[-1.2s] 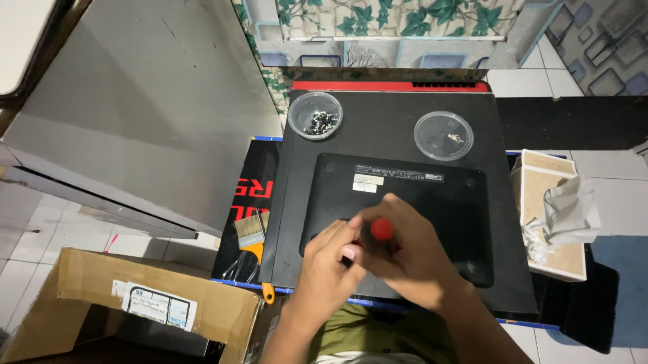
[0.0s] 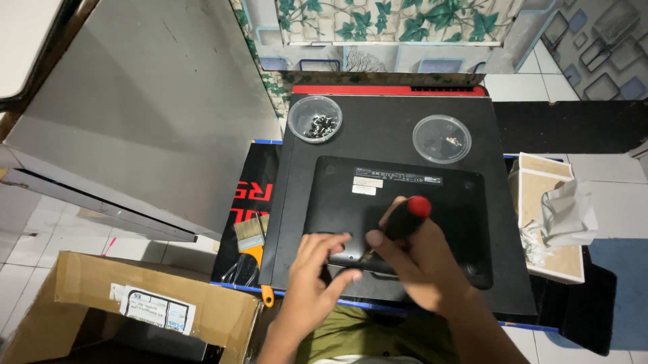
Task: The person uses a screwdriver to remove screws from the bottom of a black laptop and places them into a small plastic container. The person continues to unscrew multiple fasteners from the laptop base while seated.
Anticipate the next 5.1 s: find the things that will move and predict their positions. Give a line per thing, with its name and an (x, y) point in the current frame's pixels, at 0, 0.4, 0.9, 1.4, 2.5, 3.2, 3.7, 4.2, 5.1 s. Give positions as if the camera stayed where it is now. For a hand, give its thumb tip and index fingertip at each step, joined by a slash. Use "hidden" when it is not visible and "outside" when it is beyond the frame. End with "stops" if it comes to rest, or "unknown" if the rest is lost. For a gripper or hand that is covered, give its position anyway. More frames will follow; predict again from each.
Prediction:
red and black screwdriver: (397, 229) (357, 235) (324, 226) (361, 214) (351, 208) (379, 219) (379, 220) (377, 222) (374, 226)
left hand: (360, 271)/(351, 242) (365, 266)/(358, 234) (340, 243)/(334, 226) (372, 237)/(367, 220) (365, 231)/(359, 214) (371, 247)/(373, 226) (337, 257)/(340, 250) (341, 258)/(344, 256) (340, 258)/(343, 257)
right hand: (369, 236)/(381, 239) (377, 240)/(355, 236) (398, 232)/(380, 214) (414, 226)/(378, 213) (376, 261)/(371, 250) (379, 229)/(381, 202) (373, 233)/(386, 197) (371, 235)/(386, 199) (369, 241)/(384, 205)

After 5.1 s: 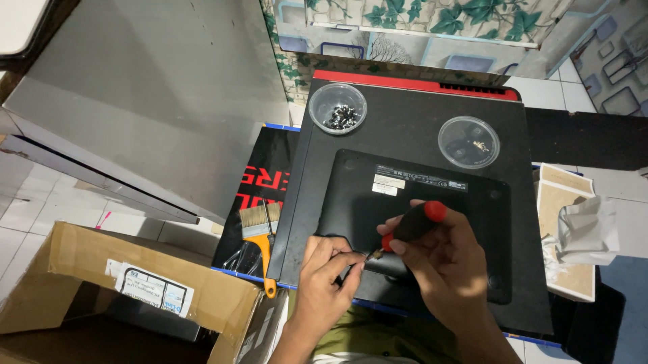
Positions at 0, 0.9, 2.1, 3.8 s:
red and black screwdriver: (403, 232) (399, 240) (385, 251) (517, 311)
right hand: (396, 247)/(415, 210) (386, 256)/(410, 219) (369, 269)/(396, 252) (541, 336)/(565, 330)

